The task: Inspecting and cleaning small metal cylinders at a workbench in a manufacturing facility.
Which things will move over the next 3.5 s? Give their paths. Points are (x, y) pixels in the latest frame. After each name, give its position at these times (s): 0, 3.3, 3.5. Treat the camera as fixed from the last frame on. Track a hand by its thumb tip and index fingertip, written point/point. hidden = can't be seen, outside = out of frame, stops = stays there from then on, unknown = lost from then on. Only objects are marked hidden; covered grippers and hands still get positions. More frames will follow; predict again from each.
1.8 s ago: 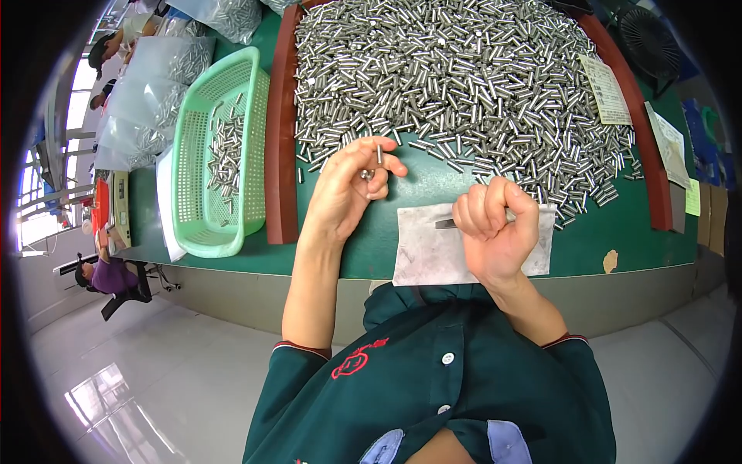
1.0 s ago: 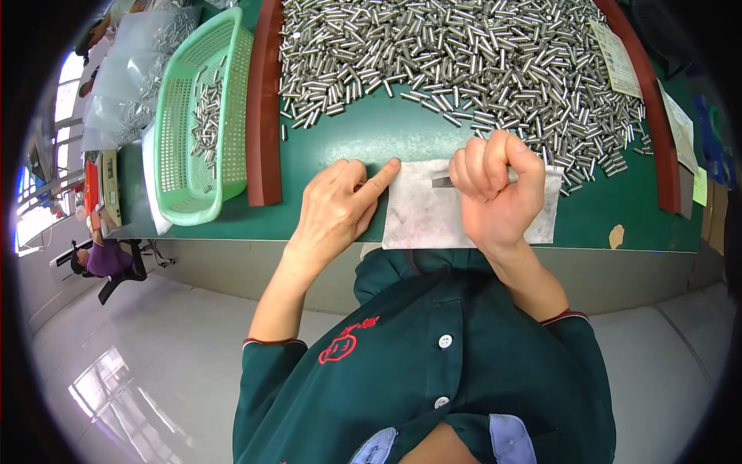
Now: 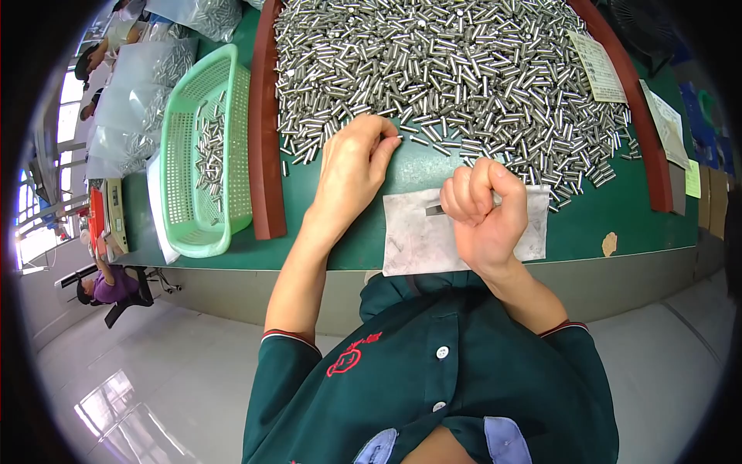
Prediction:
handful of small metal cylinders: (399, 138) (355, 167) (355, 166)
left hand: (392, 141)/(386, 137) (354, 179)/(351, 161) (353, 176)/(351, 157)

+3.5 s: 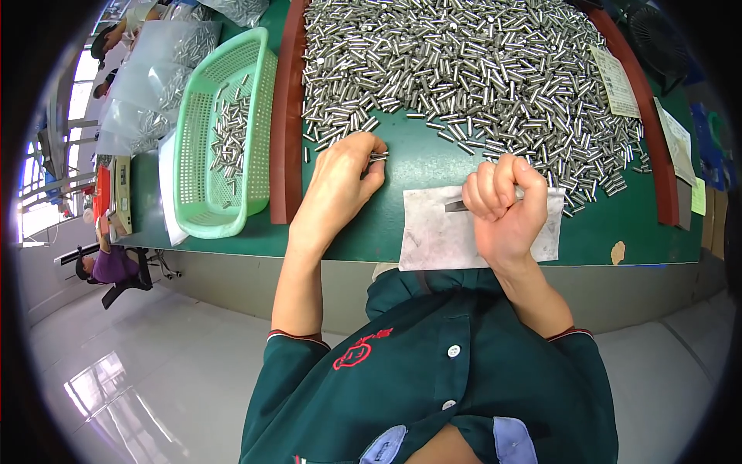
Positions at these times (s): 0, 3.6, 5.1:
handful of small metal cylinders: (378, 158) (379, 139) (390, 136)
left hand: (375, 167)/(375, 148) (378, 116)/(390, 114) (391, 121)/(404, 116)

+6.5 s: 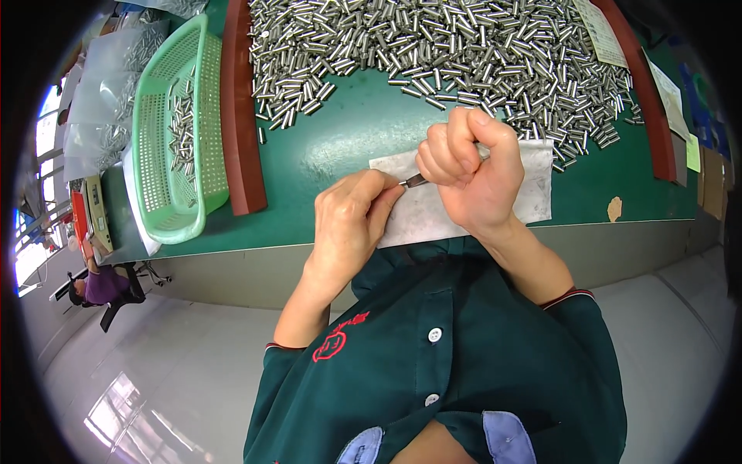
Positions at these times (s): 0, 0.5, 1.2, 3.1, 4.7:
flat metal scraper tool: (417, 180) (405, 183) (568, 172) (471, 177) (494, 218)
stained white cloth: (441, 202) (441, 202) (441, 202) (258, 293) (447, 188)
left hand: (392, 189)/(384, 190) (395, 186)/(383, 189) (163, 167)/(144, 163) (253, 305)/(257, 305) (439, 250)/(442, 187)
right hand: (470, 113)/(474, 165) (428, 126)/(438, 179) (659, 182)/(631, 212) (581, 134)/(575, 193) (480, 201)/(480, 179)

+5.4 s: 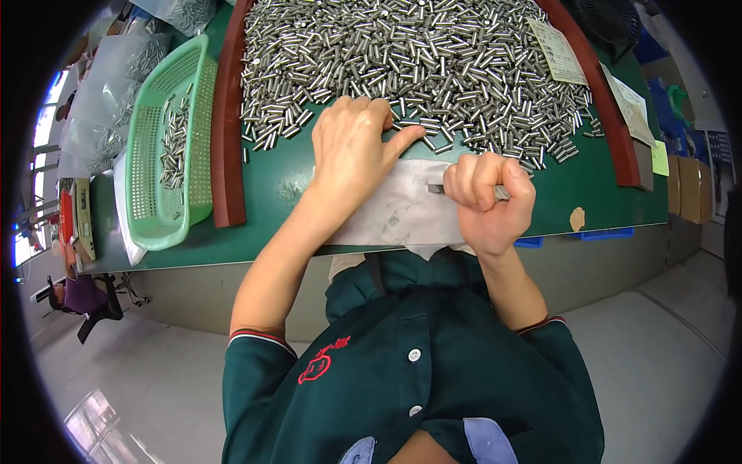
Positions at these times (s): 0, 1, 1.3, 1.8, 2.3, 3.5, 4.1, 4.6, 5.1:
flat metal scraper tool: (439, 189) (443, 184) (443, 182) (442, 182) (442, 183) (444, 184) (432, 169) stops
handful of small metal cylinders: hidden (378, 124) (367, 119) (356, 116) hidden (363, 118) (407, 173) stops
left hand: (408, 133)/(379, 131) (372, 124)/(385, 120) (360, 115)/(377, 112) (347, 105)/(367, 108) (369, 126)/(367, 113) (358, 117)/(372, 112) (393, 179)/(394, 173) stops
right hand: (504, 162)/(486, 204) (504, 146)/(491, 192) (510, 146)/(493, 191) (511, 144)/(494, 189) (511, 143)/(494, 189) (510, 143)/(494, 189) (502, 121)/(484, 172) (489, 117)/(472, 164) (486, 117)/(471, 162)

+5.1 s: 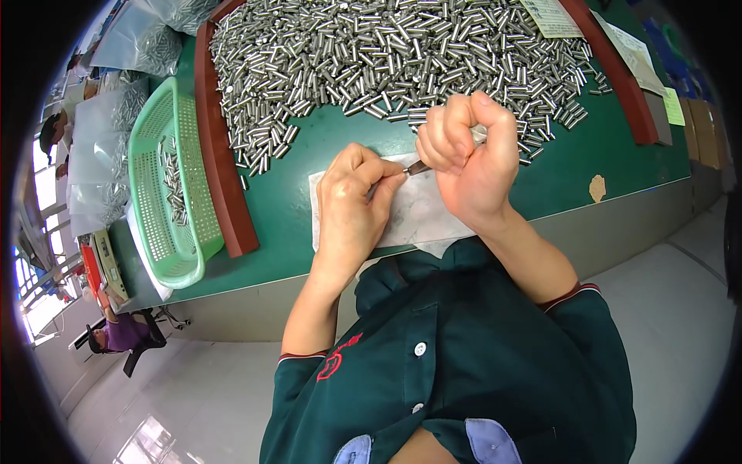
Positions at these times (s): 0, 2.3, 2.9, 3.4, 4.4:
handful of small metal cylinders: (405, 171) (346, 110) (403, 170) (404, 172) (361, 146)
left hand: (395, 178)/(392, 171) (345, 120)/(346, 106) (393, 180)/(387, 177) (391, 182)/(387, 181) (359, 155)/(363, 146)

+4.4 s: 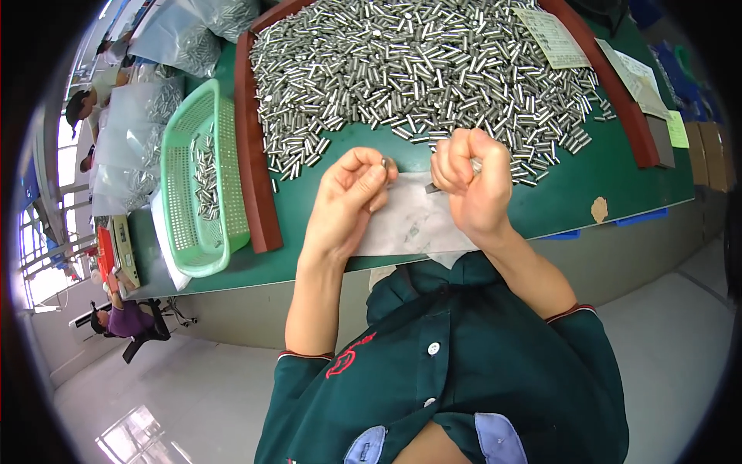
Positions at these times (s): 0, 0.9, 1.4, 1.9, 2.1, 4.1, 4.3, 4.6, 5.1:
handful of small metal cylinders: (384, 164) (382, 146) (381, 137) (375, 137) (373, 138) (335, 148) hidden hidden hidden
left hand: (382, 171)/(385, 164) (390, 147)/(389, 137) (374, 139)/(382, 138) (365, 132)/(383, 128) (364, 128)/(382, 127) (331, 111)/(347, 127) (369, 118)/(353, 121) (375, 124)/(359, 121) (383, 132)/(373, 127)

